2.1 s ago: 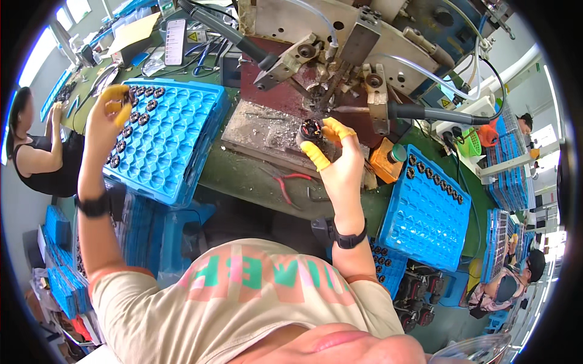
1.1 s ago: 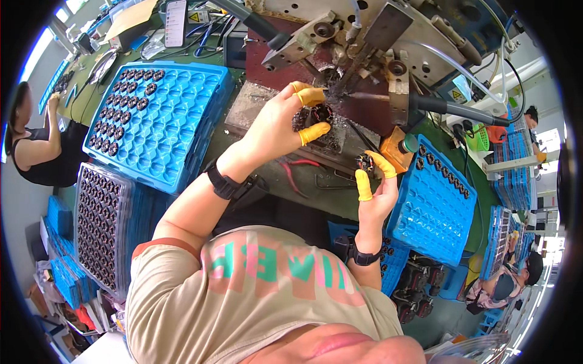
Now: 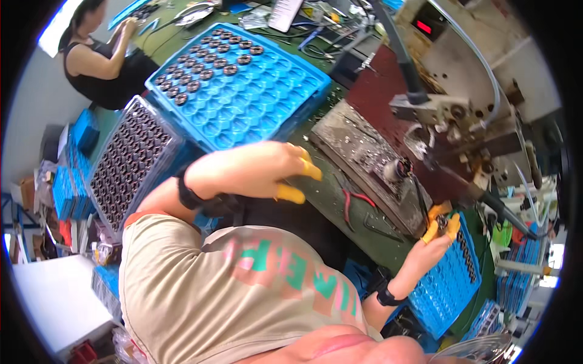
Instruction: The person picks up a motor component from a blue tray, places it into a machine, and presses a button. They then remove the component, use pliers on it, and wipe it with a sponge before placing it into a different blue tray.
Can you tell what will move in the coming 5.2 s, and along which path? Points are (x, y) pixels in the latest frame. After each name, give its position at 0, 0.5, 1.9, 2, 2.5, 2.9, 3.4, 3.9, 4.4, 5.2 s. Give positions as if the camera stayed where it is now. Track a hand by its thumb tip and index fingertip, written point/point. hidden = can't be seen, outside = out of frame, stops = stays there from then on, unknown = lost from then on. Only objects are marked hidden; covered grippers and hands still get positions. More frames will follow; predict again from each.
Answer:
round black motor component: (442, 223) (449, 256) (454, 244) stops
round black motor component: (403, 168) (403, 168) (403, 168) (403, 168) (403, 168) (403, 168) (403, 165) (427, 214) (419, 216) (442, 219)
round black motor component: (230, 70) (230, 71) (282, 123) (280, 122) (281, 123) (281, 123) (296, 130) (401, 162) (401, 164) (404, 166)
left hand: (297, 201)/(318, 177) (232, 76)/(234, 61) (277, 137)/(283, 112) (277, 136)/(283, 111) (278, 136)/(283, 111) (279, 137)/(282, 111) (297, 146)/(299, 115) (396, 174)/(404, 147) (397, 183)/(398, 152) (200, 77)/(205, 65)
right hand: (436, 224)/(453, 222) (446, 264)/(456, 254) (408, 248)/(418, 240) (399, 236)/(414, 228) (403, 235)/(416, 227) (402, 234)/(412, 226) (398, 178)/(417, 169) (416, 213)/(435, 208) (405, 217)/(427, 211) (436, 221)/(450, 223)

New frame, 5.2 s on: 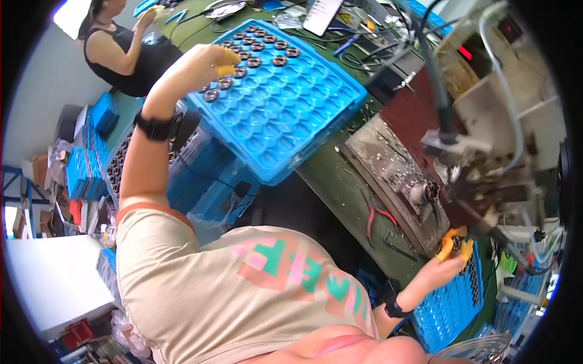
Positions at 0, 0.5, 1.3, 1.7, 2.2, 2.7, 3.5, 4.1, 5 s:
round black motor component: (456, 243) (471, 280) (464, 276) stops
round black motor component: (431, 191) (431, 191) (431, 191) (431, 191) (431, 191) (431, 191) (444, 208) (443, 241) (428, 234)
round black motor component: (253, 62) (239, 56) (252, 83) (309, 119) (306, 121) (306, 120) (409, 181) (425, 182) (428, 187)
left hand: (235, 73)/(241, 61) (243, 62)/(243, 51) (252, 94)/(257, 68) (310, 131)/(313, 111) (309, 135)/(310, 112) (306, 137)/(308, 111) (405, 195)/(417, 168) (424, 202)/(430, 174) (421, 201)/(429, 173)
right hand: (450, 244)/(463, 248) (463, 283)/(473, 279) (469, 286)/(479, 280) (412, 251)/(425, 244) (414, 250)/(425, 243) (416, 237)/(431, 231) (428, 208)/(451, 205) (429, 240)/(448, 238) (405, 235)/(434, 224)

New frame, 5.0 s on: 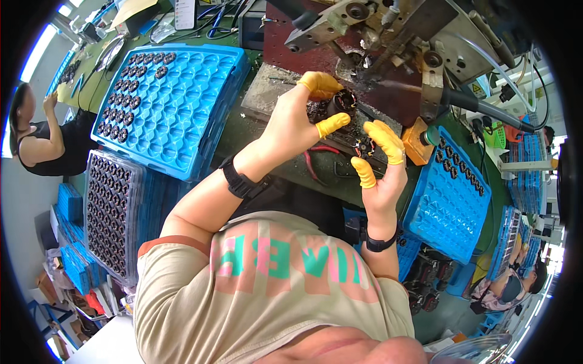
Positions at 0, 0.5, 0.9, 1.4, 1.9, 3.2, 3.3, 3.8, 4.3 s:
round black motor component: (365, 147) (375, 134) (428, 154) (445, 170) (463, 183) stops
round black motor component: (161, 72) (161, 72) (161, 72) (165, 67) (154, 61) (198, 93) (199, 94) (199, 98) (199, 104)
left hand: (347, 118)/(339, 87) (345, 115)/(342, 82) (294, 150)/(296, 94) (170, 77)/(166, 63) (154, 66)/(152, 55) (202, 107)/(195, 84) (202, 108)/(195, 86) (204, 111)/(197, 89) (205, 117)/(193, 93)
right hand: (349, 161)/(373, 133) (361, 143)/(385, 123) (423, 150)/(441, 145) (444, 179)/(454, 168) (460, 186)/(467, 183) (388, 162)/(398, 149) (388, 161)/(398, 149) (386, 161)/(395, 150) (343, 122)/(370, 97)

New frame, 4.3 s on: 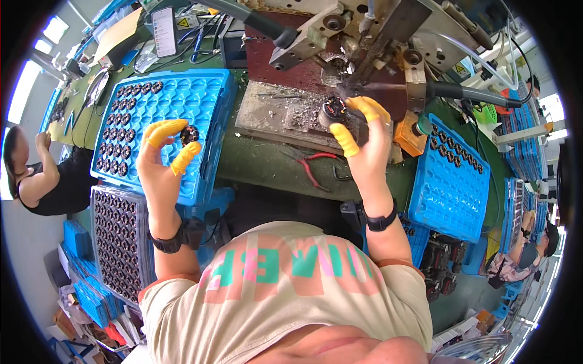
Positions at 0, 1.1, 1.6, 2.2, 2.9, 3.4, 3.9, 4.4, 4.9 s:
round black motor component: (334, 107) (389, 146) (401, 137) (407, 137) (465, 168) stops
round black motor component: (189, 135) (328, 106) (329, 107) stops
round black motor component: (129, 135) (129, 135) (129, 135) (127, 138) (135, 115) (194, 137) (205, 138) (204, 136) (200, 136)
left hand: (198, 146)/(182, 125) (337, 122)/(325, 94) (333, 124)/(340, 96) (132, 135)/(128, 122) (138, 128)/(135, 110) (200, 151)/(194, 123) (214, 148)/(205, 128) (212, 148)/(203, 127) (208, 148)/(199, 128)
right hand: (331, 128)/(352, 99) (378, 152)/(398, 138) (390, 141)/(409, 130) (399, 138)/(415, 127) (461, 170)/(469, 166) (464, 168)/(473, 156) (388, 167)/(402, 153) (393, 163)/(404, 149) (388, 161)/(396, 149)

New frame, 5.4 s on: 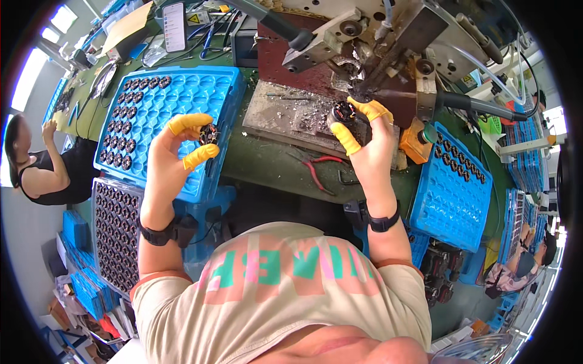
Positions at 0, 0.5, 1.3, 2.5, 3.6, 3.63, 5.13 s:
round black motor component: (343, 111) (390, 149) (419, 148) (329, 189) (443, 171) (442, 168) (439, 168)
round black motor component: (209, 134) (340, 107) (343, 112) (343, 112) (343, 112) (343, 112) (353, 110)
round black motor component: (131, 112) (131, 112) (131, 112) (131, 112) (131, 112) (131, 112) (227, 129)
left hand: (218, 151)/(207, 120) (343, 125)/(340, 96) (309, 140)/(308, 79) (326, 187)/(328, 168) (168, 139)/(175, 132) (160, 138)/(167, 131) (234, 143)/(225, 115)
right hand: (336, 126)/(357, 106) (376, 158)/(397, 140) (410, 150)/(427, 143) (324, 201)/(336, 177) (437, 177)/(448, 168) (437, 174)/(446, 166) (344, 125)/(365, 105)

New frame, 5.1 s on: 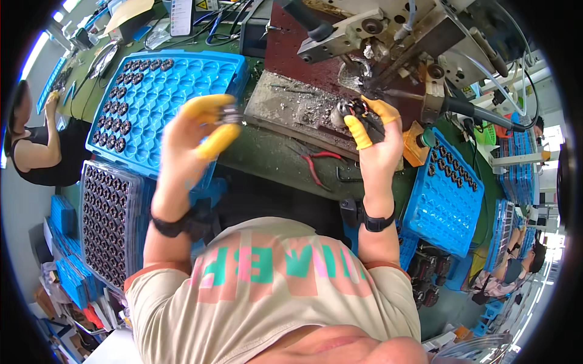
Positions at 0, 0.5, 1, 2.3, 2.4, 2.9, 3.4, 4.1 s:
round black motor component: (356, 107) (393, 158) (408, 149) (445, 177) stops
round black motor component: (229, 115) (347, 104) (345, 105) (348, 111) stops
round black motor component: (125, 127) (125, 127) (125, 127) (148, 100) (160, 100) (245, 130) (293, 161) (263, 138)
left hand: (235, 130)/(228, 101) (351, 121)/(345, 95) (350, 127)/(343, 86) (146, 115)/(141, 92) (158, 116)/(153, 91) (247, 149)/(247, 115) (295, 178)/(299, 146) (272, 157)/(272, 121)
right hand: (345, 121)/(368, 104) (377, 164)/(397, 150) (395, 151)/(416, 142) (437, 185)/(446, 178) (435, 185)/(445, 177) (426, 184)/(432, 178) (305, 174)/(313, 150) (345, 160)/(350, 148)

